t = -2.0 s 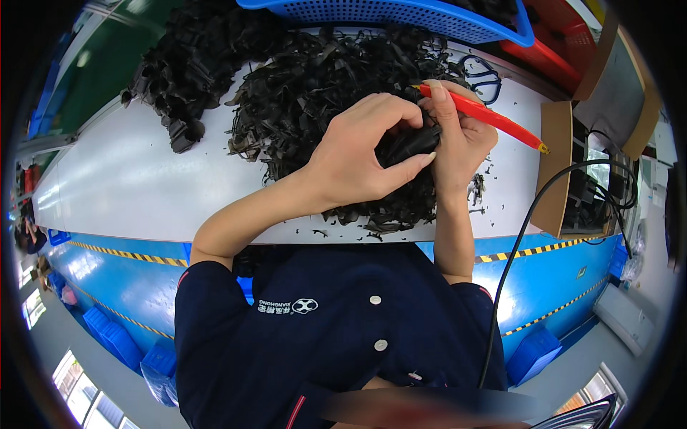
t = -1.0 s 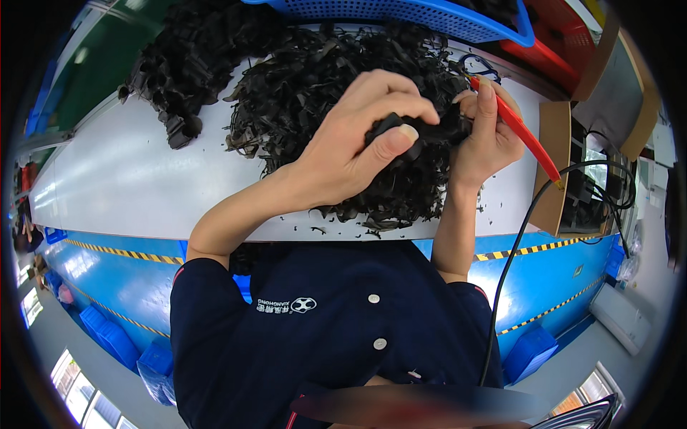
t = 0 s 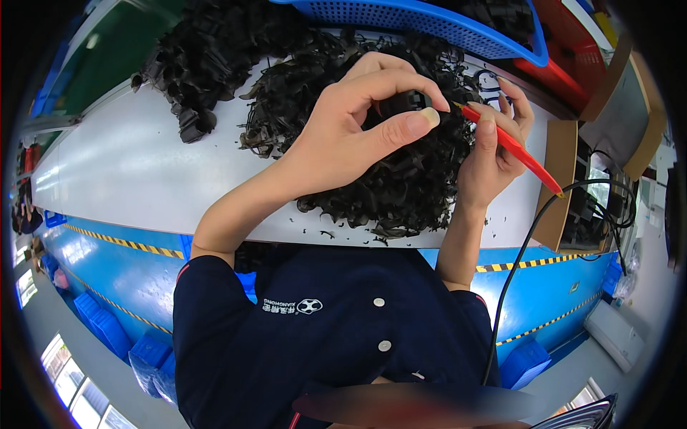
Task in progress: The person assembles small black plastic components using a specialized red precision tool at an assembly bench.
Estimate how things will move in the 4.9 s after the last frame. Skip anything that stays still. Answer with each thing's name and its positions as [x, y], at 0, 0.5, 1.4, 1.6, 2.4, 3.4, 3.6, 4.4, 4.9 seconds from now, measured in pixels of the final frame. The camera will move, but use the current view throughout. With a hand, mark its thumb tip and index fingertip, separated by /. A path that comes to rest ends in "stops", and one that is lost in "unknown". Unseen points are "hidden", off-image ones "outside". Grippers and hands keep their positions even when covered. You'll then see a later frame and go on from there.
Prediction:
red precision tool: [512, 145] [516, 146] [514, 156] [514, 158] [509, 156] [508, 142] [508, 142] [514, 153] [533, 160]
black plastic sleeve component: [399, 109] [412, 95] [427, 133] [426, 132] [427, 129] [429, 125] [430, 125] [430, 133] [433, 139]
left hand: [429, 126]/[431, 99] [406, 80]/[396, 83] [415, 140]/[425, 109] [414, 139]/[424, 111] [413, 132]/[428, 108] [424, 139]/[430, 107] [425, 138]/[432, 108] [421, 148]/[430, 114] [418, 156]/[431, 117]
right hand: [481, 115]/[473, 104] [491, 126]/[482, 113] [508, 150]/[476, 136] [514, 154]/[480, 137] [499, 148]/[466, 134] [503, 129]/[467, 125] [501, 128]/[465, 122] [468, 110]/[475, 103] [524, 145]/[500, 131]

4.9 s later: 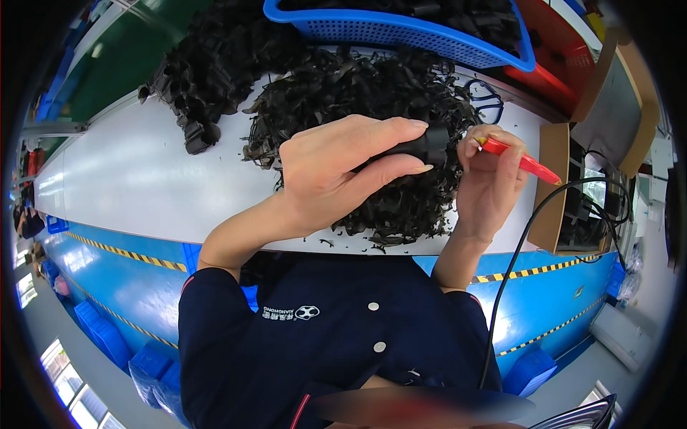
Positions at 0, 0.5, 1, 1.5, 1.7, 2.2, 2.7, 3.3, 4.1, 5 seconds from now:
red precision tool: [518, 159] [494, 159] [496, 162] [490, 152] [462, 141] [471, 148] [471, 162] [520, 148] [521, 127] [532, 142]
black plastic sleeve component: [419, 145] [422, 140] [422, 144] [418, 137] [405, 127] outside outside hidden hidden hidden
left hand: [407, 162]/[415, 124] [410, 154]/[417, 121] [410, 155]/[418, 127] [409, 155]/[412, 118] [406, 146]/[404, 111] [371, 5]/outside outside outside [278, 116]/[289, 110] [425, 122]/[422, 103]
right hand: [509, 146]/[485, 134] [496, 151]/[457, 144] [490, 153]/[456, 146] [445, 117]/[451, 109] [430, 116]/[438, 109] [438, 115]/[442, 111] [443, 117]/[448, 111] [497, 116]/[487, 113] [501, 97]/[488, 94] [523, 119]/[505, 111]

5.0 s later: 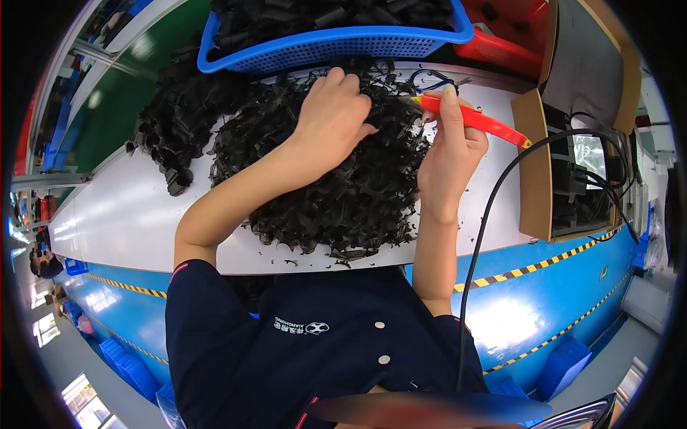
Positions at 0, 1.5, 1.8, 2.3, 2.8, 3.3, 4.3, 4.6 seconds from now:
red precision tool: [473, 118] [375, 104] [374, 108] [376, 120] [362, 135] [356, 189] [387, 167] [418, 126]
black plastic sleeve component: hidden [303, 130] [300, 145] [298, 147] [303, 153] [299, 154] [307, 150] [297, 147]
left hand: [368, 129]/[359, 111] [297, 142]/[301, 118] [279, 145]/[317, 125] [303, 168]/[289, 128] [309, 170]/[290, 132] [309, 163]/[296, 137] [293, 159]/[297, 152] [285, 158]/[284, 150]
right hand: [453, 94]/[433, 93] [340, 112]/[334, 109] [337, 116]/[332, 115] [359, 120]/[344, 121] [344, 135]/[331, 135] [314, 157]/[316, 143] [350, 124]/[349, 115] [376, 105]/[375, 98]

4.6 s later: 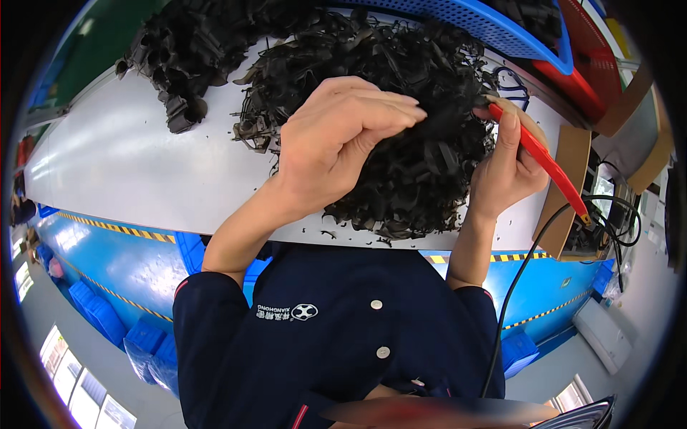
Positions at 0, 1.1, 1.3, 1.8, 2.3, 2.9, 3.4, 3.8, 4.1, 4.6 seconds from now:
red precision tool: [540, 153] [544, 140] [549, 161] [534, 142] [505, 139] [488, 177] [529, 146] [505, 141] stops
black plastic sleeve component: [419, 121] [405, 116] [398, 121] [404, 129] [410, 127] [407, 128] [416, 135] [414, 126] stops
left hand: [396, 127]/[399, 119] [407, 132]/[400, 99] [405, 127]/[405, 99] [394, 112]/[405, 101] [405, 126]/[410, 104] [402, 137]/[409, 108] [403, 145]/[421, 111] [403, 143]/[415, 103] [399, 140]/[413, 101] [403, 141]/[418, 107]
right hand: [505, 108]/[504, 99] [535, 114]/[513, 100] [548, 140]/[524, 117] [530, 131]/[501, 118] [486, 124]/[458, 117] [440, 123]/[445, 117] [529, 133]/[490, 118] [497, 130]/[461, 122] [493, 125]/[456, 118] [474, 127]/[453, 118]

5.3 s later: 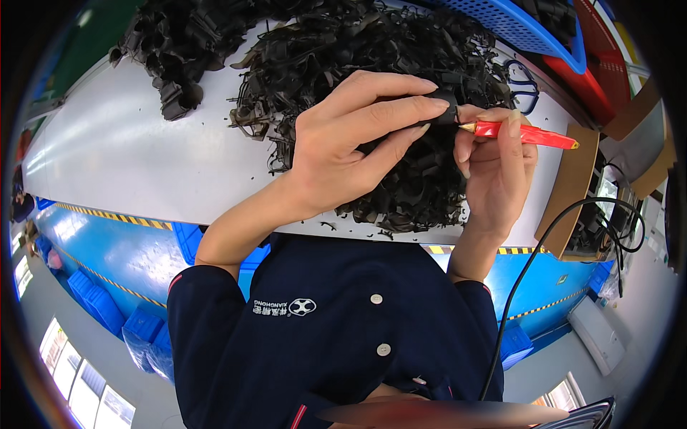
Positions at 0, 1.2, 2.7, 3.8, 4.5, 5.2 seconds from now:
red precision tool: [520, 133] [520, 148] [514, 140] [531, 178] [520, 145] [497, 147]
black plastic sleeve component: [429, 116] [426, 119] [414, 144] [417, 142] [406, 104] hidden
left hand: [412, 128]/[435, 106] [408, 138]/[418, 92] [418, 139]/[427, 76] [421, 141]/[418, 68] [404, 99]/[394, 66] unknown
right hand: [514, 114]/[475, 112] [470, 100]/[478, 92] [519, 127]/[472, 130] [482, 119]/[496, 110] [476, 98]/[483, 97] [459, 102]/[467, 99]

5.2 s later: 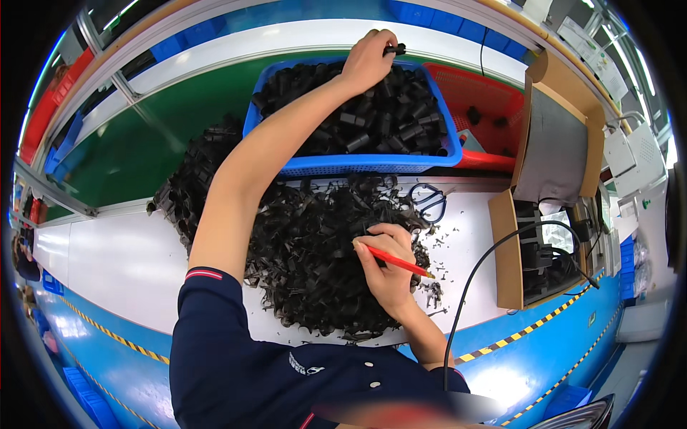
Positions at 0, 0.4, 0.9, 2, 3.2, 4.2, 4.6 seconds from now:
red precision tool: [393, 261] [391, 259] [469, 226] [404, 246] [395, 262] [408, 235] [418, 230]
black plastic sleeve component: [393, 49] [388, 67] hidden hidden hidden hidden hidden
black plastic sleeve component: hidden hidden hidden [347, 256] [336, 255] [326, 267] [327, 261]
left hand: [394, 55]/[392, 45] [387, 69]/[388, 63] unknown
right hand: [358, 244]/[361, 240] [358, 245]/[364, 243] [458, 208]/[443, 206] [394, 242]/[373, 243] [379, 259]/[364, 250] [416, 222]/[398, 232] [427, 218]/[416, 227]

